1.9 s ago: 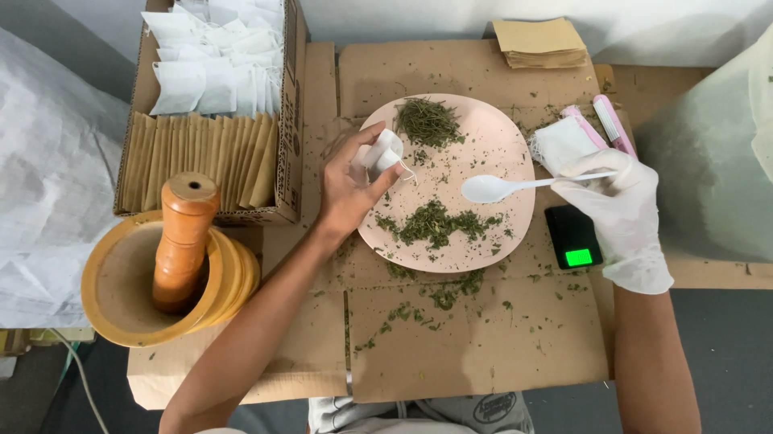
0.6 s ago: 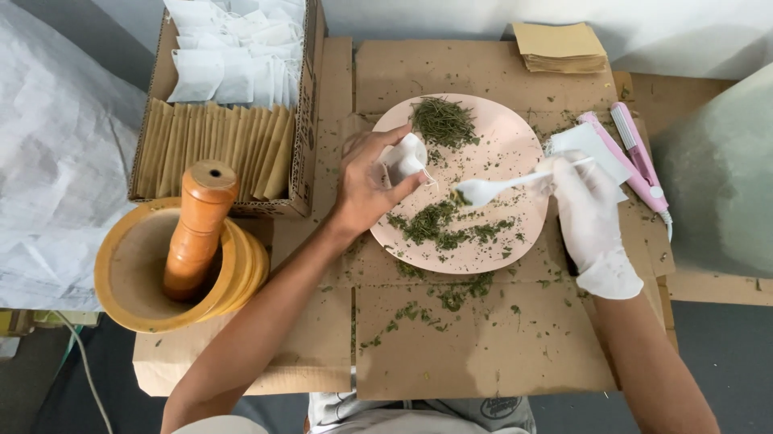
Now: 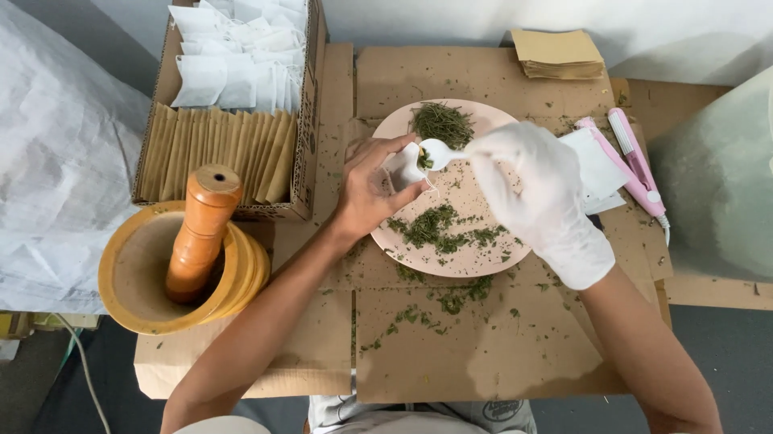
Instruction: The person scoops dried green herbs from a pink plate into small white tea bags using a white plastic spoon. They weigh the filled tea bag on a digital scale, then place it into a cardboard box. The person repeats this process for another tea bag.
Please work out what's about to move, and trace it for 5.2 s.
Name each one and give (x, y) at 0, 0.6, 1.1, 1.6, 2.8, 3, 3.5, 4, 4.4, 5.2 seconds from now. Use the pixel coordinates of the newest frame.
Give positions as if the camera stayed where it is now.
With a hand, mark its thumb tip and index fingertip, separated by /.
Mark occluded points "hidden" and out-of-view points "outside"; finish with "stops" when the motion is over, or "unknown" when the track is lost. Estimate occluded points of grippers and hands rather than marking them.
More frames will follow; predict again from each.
white plastic spoon: (465, 154) (473, 195) (476, 203) (505, 185) (516, 167) (508, 138) (482, 146) (465, 196) (473, 201) (505, 198)
small white tea bag: (405, 166) (398, 161) (399, 163) (399, 163) (402, 166) (402, 166) (400, 165) (387, 154) stops
left hand: (428, 185)/(414, 137) (420, 177)/(403, 132) (421, 178)/(406, 130) (422, 177)/(408, 130) (426, 182)/(410, 134) (426, 183)/(411, 135) (420, 181)/(406, 134) (414, 167)/(391, 121) stops
right hand: (483, 143)/(470, 152) (506, 183)/(493, 183) (513, 185)/(499, 186) (542, 169)/(525, 171) (551, 147)/(539, 154) (546, 110)/(531, 119) (507, 143)/(500, 144) (497, 181)/(485, 187) (502, 179)/(488, 182) (525, 172)/(519, 179)

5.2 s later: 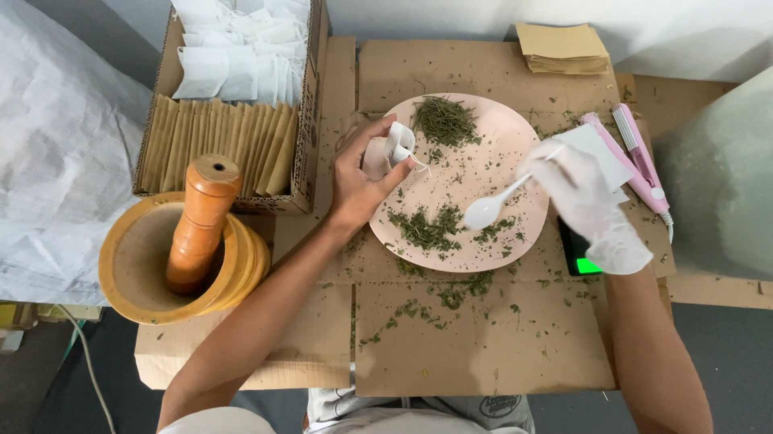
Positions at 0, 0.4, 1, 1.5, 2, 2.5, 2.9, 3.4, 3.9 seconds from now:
white plastic spoon: (506, 193) (474, 185) (474, 137) (465, 156) (470, 199) (493, 180) (505, 195) (465, 191) (502, 130)
left hand: (414, 162)/(391, 117) (415, 163)/(395, 117) (424, 174)/(408, 126) (406, 152)/(386, 110) (409, 155)/(385, 116) (409, 156)/(386, 115) (410, 155)/(387, 114) (420, 163)/(399, 117) (425, 175)/(409, 130)
right hand: (526, 166)/(520, 174) (506, 163)/(490, 172) (517, 123)/(502, 125) (486, 158)/(490, 149) (499, 172)/(484, 174) (518, 163)/(513, 159) (524, 161)/(519, 164) (497, 167)/(484, 173) (544, 105)/(538, 107)

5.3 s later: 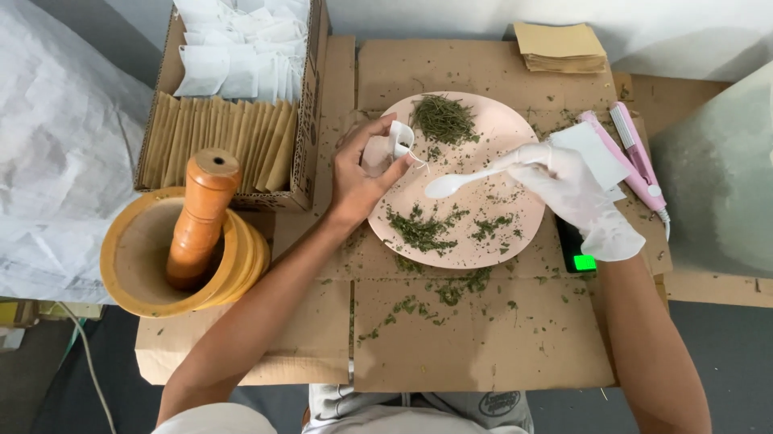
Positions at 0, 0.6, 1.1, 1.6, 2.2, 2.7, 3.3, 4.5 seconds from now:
white plastic spoon: (477, 176) (480, 204) (468, 182) (500, 157) (472, 158) (469, 155) (452, 214) (480, 174)
small white tea bag: (390, 145) (391, 142) (394, 145) (396, 147) (403, 156) (388, 139) stops
left hand: (413, 157)/(393, 116) (412, 156)/(391, 114) (415, 160)/(397, 118) (418, 163)/(401, 118) (429, 172)/(413, 127) (409, 151)/(388, 111) stops
right hand: (509, 168)/(499, 170) (495, 175)/(488, 185) (502, 156)/(486, 165) (536, 136)/(526, 140) (498, 173)/(491, 168) (494, 162)/(487, 157) (477, 196)/(463, 198) (517, 165)/(505, 163)

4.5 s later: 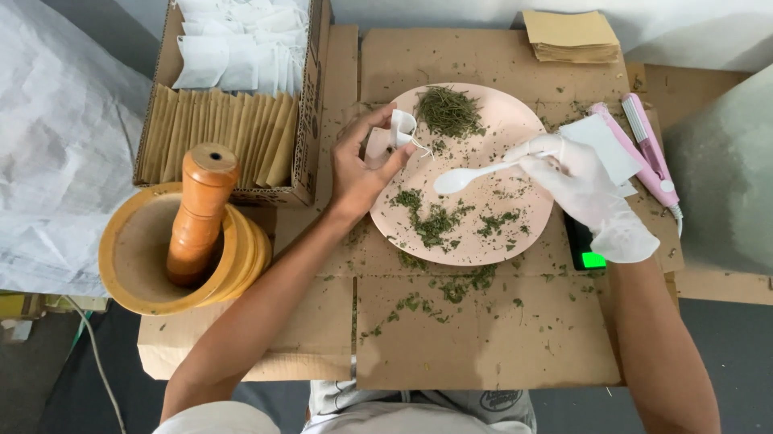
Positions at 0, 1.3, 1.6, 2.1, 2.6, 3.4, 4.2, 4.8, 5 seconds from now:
white plastic spoon: (487, 170) (505, 129) (485, 111) (488, 122) (457, 160) (497, 218) (494, 157) (476, 120) (481, 135)
left hand: (415, 149)/(393, 107) (417, 154)/(400, 113) (418, 155)/(400, 112) (417, 151)/(395, 106) (401, 139)/(376, 101) (404, 137)/(378, 100) (416, 150)/(392, 107) (417, 151)/(395, 112) (404, 143)/(381, 102)
right hand: (525, 161)/(512, 160) (552, 109)/(541, 113) (524, 95)/(510, 94) (524, 123)/(516, 120) (491, 159)/(484, 159) (530, 207)/(514, 206) (537, 147)/(524, 146) (519, 130)/(499, 123) (519, 136)/(505, 130)

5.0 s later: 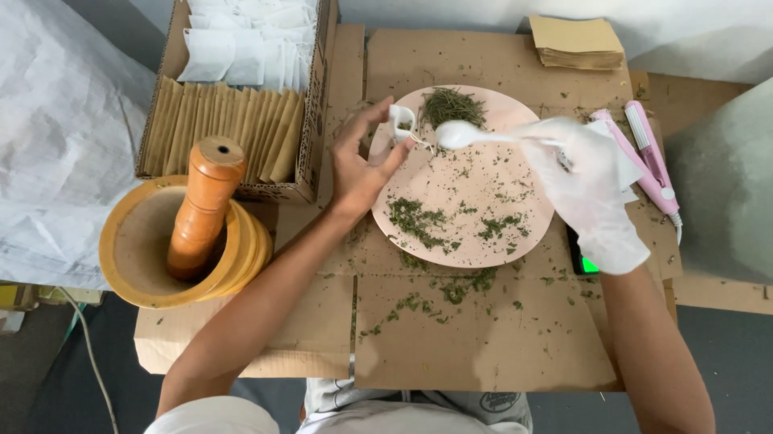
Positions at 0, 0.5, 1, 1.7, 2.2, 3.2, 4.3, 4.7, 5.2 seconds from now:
white plastic spoon: (489, 136) (447, 160) (480, 172) (488, 209) (459, 208) (491, 116) (507, 206) stops
small white tea bag: (397, 125) (392, 122) (398, 130) (396, 128) (400, 132) (404, 139) (511, 157) (492, 175) (489, 184)
left hand: (411, 142)/(389, 101) (409, 140)/(383, 100) (418, 143)/(396, 103) (415, 141)/(392, 102) (419, 146)/(394, 106) (426, 152)/(404, 113) (499, 155)/(503, 153) (508, 164)/(503, 165) (502, 176)/(497, 173)
right hand: (527, 138)/(513, 132) (479, 160)/(469, 152) (519, 166)/(511, 168) (528, 199)/(506, 198) (489, 200)/(473, 204) (554, 129)/(522, 120) (531, 165)/(532, 161) (508, 174)/(522, 167) (508, 170)/(515, 166)

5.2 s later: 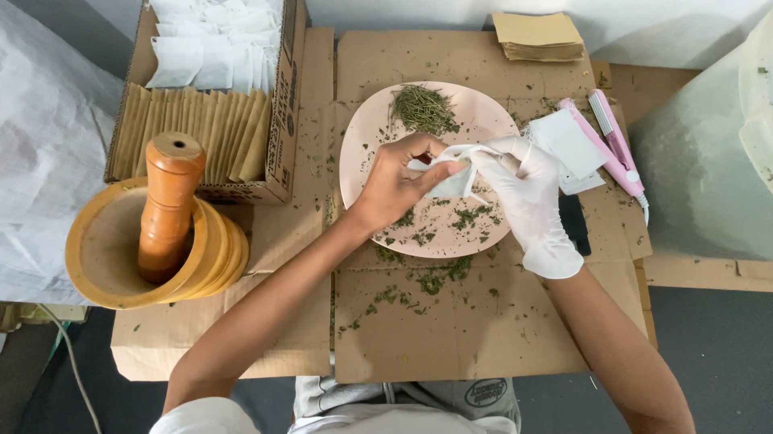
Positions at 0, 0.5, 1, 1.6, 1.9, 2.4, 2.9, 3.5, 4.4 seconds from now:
small white tea bag: (453, 171) (446, 177) (445, 171) (449, 166) (452, 155) (461, 154) (568, 185) (589, 152) (585, 165)
left hand: (462, 162)/(457, 159) (454, 167)/(449, 169) (456, 171)/(463, 173) (461, 181)/(464, 163) (455, 186)/(459, 165) (443, 163)/(448, 166) (552, 170)/(537, 180) (564, 140)/(558, 154) (564, 155)/(558, 168)
right hand: (471, 158)/(478, 153) (472, 162)/(479, 158) (468, 162)/(475, 158) (479, 153)/(480, 155) (465, 155)/(477, 150) (470, 162)/(482, 149) (587, 196)/(595, 186) (616, 254)/(595, 240) (548, 252)/(597, 223)

